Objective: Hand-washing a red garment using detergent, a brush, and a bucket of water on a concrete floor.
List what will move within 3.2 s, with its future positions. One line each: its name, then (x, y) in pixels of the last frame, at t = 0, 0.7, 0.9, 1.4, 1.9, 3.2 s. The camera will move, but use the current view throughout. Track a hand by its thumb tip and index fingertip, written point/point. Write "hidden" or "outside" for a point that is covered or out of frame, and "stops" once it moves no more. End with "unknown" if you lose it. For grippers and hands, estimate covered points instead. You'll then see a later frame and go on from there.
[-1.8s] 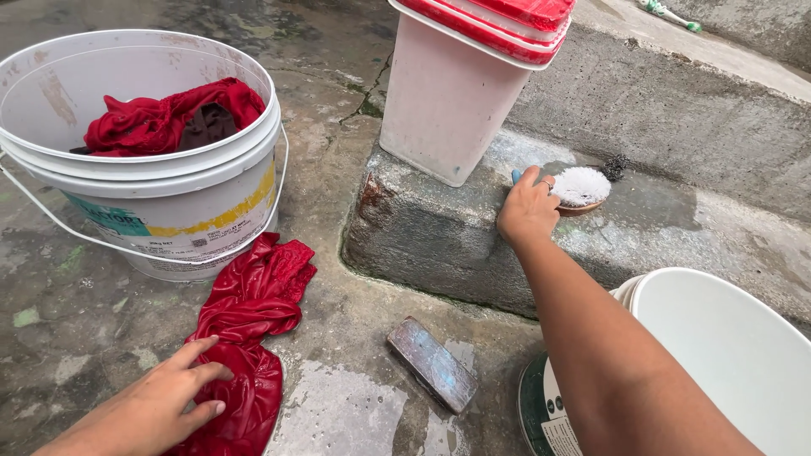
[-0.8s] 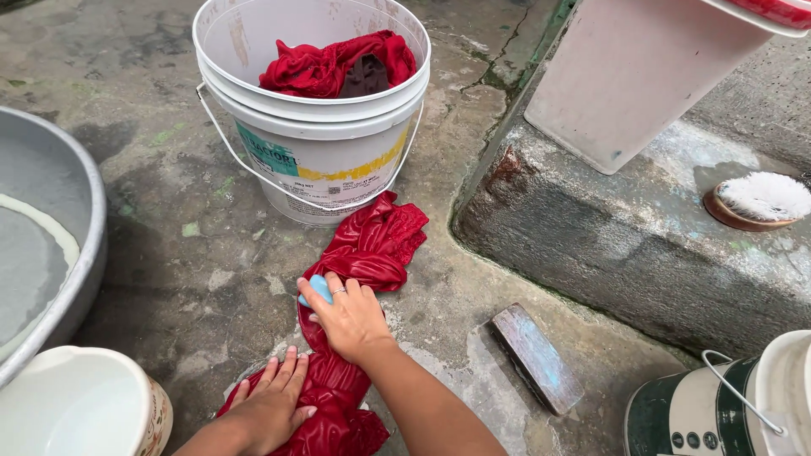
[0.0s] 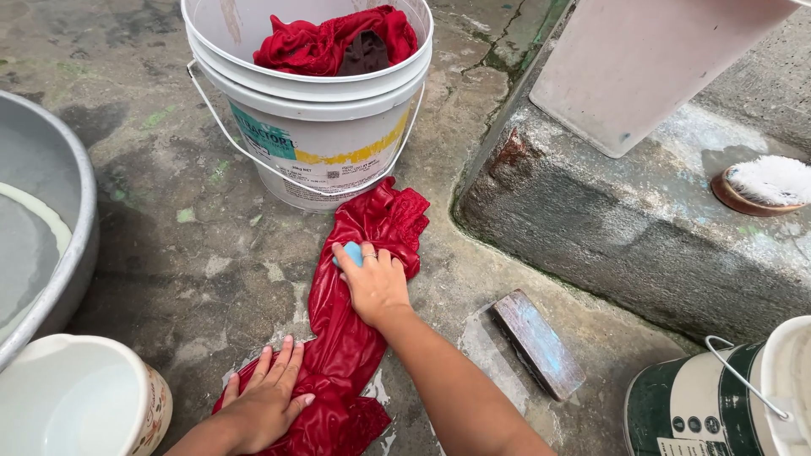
blue soap bar: (350, 256) (442, 251) (576, 253) (551, 260) (563, 268) (611, 235)
wet red garment: (345, 323) (361, 306) (367, 299) (381, 286) (390, 237) (390, 237)
left hand: (311, 397)/(298, 348) (307, 392)/(291, 347) (316, 380)/(299, 329) (335, 366)/(315, 315) (336, 376)/(321, 325) (368, 372)/(371, 308)
right hand: (342, 289)/(317, 264) (436, 253)/(447, 235) (603, 228)/(582, 240) (621, 221)/(638, 249) (538, 275)/(600, 269) (606, 241)/(622, 232)

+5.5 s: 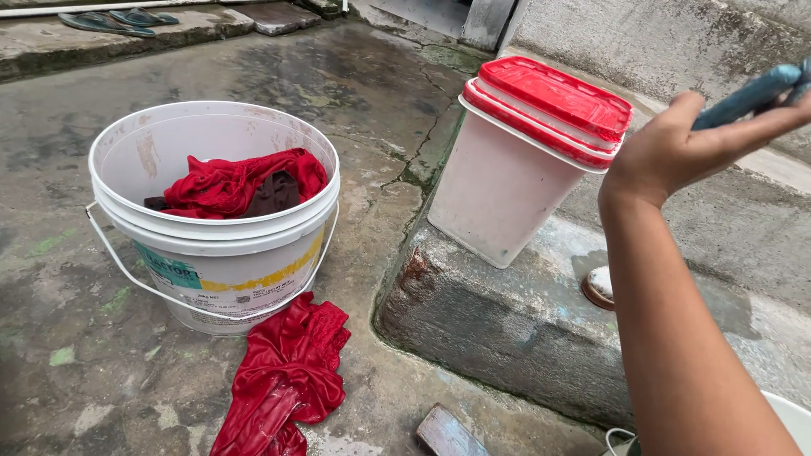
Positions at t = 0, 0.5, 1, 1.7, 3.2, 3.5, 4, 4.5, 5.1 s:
blue soap bar: (745, 98) (552, 90) hidden hidden hidden hidden hidden hidden hidden
right hand: (686, 109)/(790, 90) (522, 98)/(539, 74) (511, 67)/(515, 52) unknown

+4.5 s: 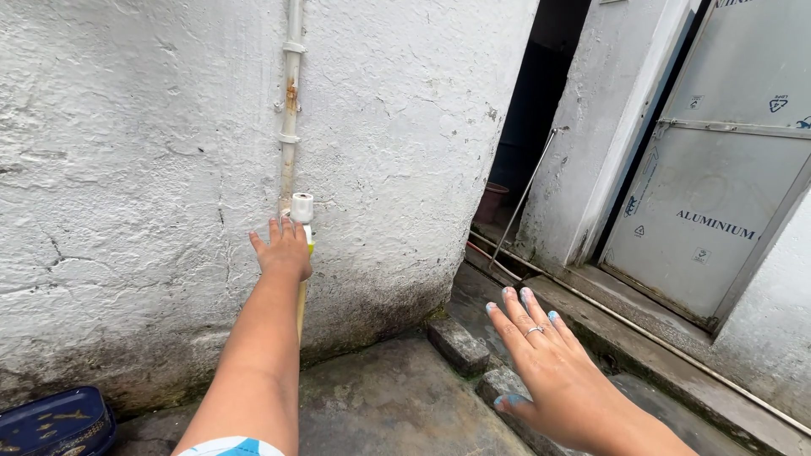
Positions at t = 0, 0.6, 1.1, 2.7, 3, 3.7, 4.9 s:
white tap knob: (302, 206) (253, 188) (245, 189) hidden hidden hidden hidden
left hand: (298, 262)/(296, 219) (271, 222)/(282, 189) (258, 208)/(260, 193) unknown
right hand: (499, 406)/(490, 307) (524, 419)/(524, 367) (506, 403)/(505, 327) (471, 287)/(474, 205) (618, 364)/(609, 268) unknown

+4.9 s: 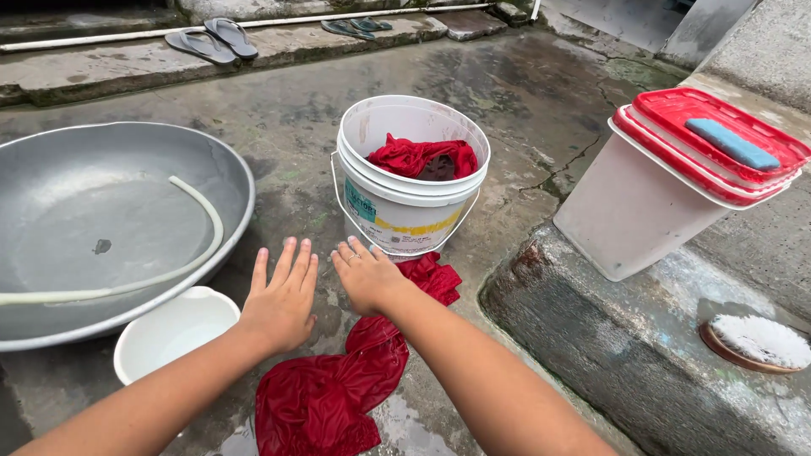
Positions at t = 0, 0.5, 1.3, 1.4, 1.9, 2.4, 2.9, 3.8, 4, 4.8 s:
white plastic mug with flower print: (177, 336) (177, 336) (177, 336) (177, 336) (177, 336) (177, 336) (177, 336) (177, 336) (177, 336) (148, 360)
left hand: (309, 323)/(310, 259) (284, 284)/(280, 274) (180, 338)/(182, 347) (196, 325)/(202, 323) (306, 296)/(312, 298) (254, 292)/(265, 293) (206, 290)/(215, 288) (180, 299)/(169, 303) (315, 315)/(315, 316) (110, 385)/(91, 386)
right hand: (358, 292)/(336, 252) (346, 314)/(348, 279) (373, 297)/(358, 304) (373, 297)/(358, 305) (350, 303)/(327, 307) (357, 308)/(336, 313) (357, 308)/(338, 314) (350, 308)/(332, 318) (330, 309)/(309, 318) (338, 316)/(328, 324)

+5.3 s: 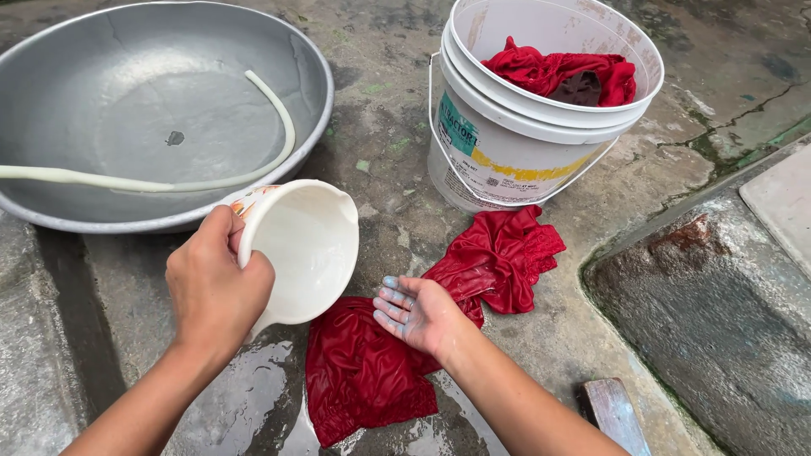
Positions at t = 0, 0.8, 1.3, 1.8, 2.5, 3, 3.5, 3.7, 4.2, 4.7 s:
white plastic mug with flower print: (289, 251) (104, 98) (157, 138) (172, 120) (146, 149) (153, 128) (183, 91) (231, 120) (268, 282) (181, 285)
left hand: (244, 254)/(239, 247) (52, 137)/(43, 125) (181, 158)/(147, 135) (137, 114)/(108, 114) (170, 166)/(147, 148) (121, 138)/(99, 144) (110, 84)/(83, 101) (167, 131)/(138, 126) (227, 313)/(213, 299) (125, 297)/(101, 288)
right hand: (406, 278)/(391, 281) (383, 291)/(367, 290) (389, 279)/(368, 287) (394, 271)/(372, 282) (400, 267)/(372, 278) (413, 254)/(384, 263) (430, 245)/(398, 250) (426, 243)/(394, 249) (418, 248)/(385, 255) (416, 257)/(398, 265)

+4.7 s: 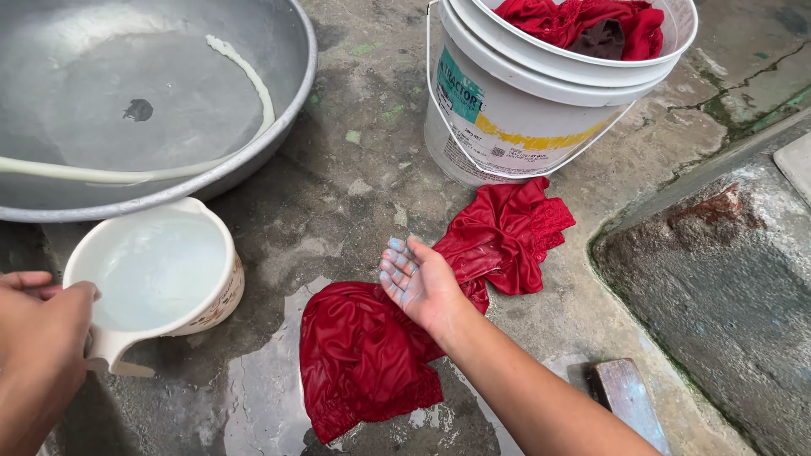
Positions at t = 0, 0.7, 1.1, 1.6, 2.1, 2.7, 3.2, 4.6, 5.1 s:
wet red garment: (412, 319) (412, 319) (412, 319) (432, 303) (426, 302) (413, 307) stops
white plastic mug with flower print: (156, 275) (173, 273) stops
left hand: (92, 290)/(62, 282) (226, 206)/(220, 218) (376, 277)/(394, 274) (418, 374)/(393, 307) (388, 394)/(378, 307) (342, 394)/(370, 303) (340, 392)/(368, 300) stops
right hand: (415, 234)/(396, 244) (392, 257)/(370, 259) (393, 252)/(383, 275) (420, 301)/(445, 262) (391, 334)/(395, 282) (422, 321)/(426, 261) (435, 299)/(447, 256) (405, 339)/(400, 284) (394, 341)/(397, 279)

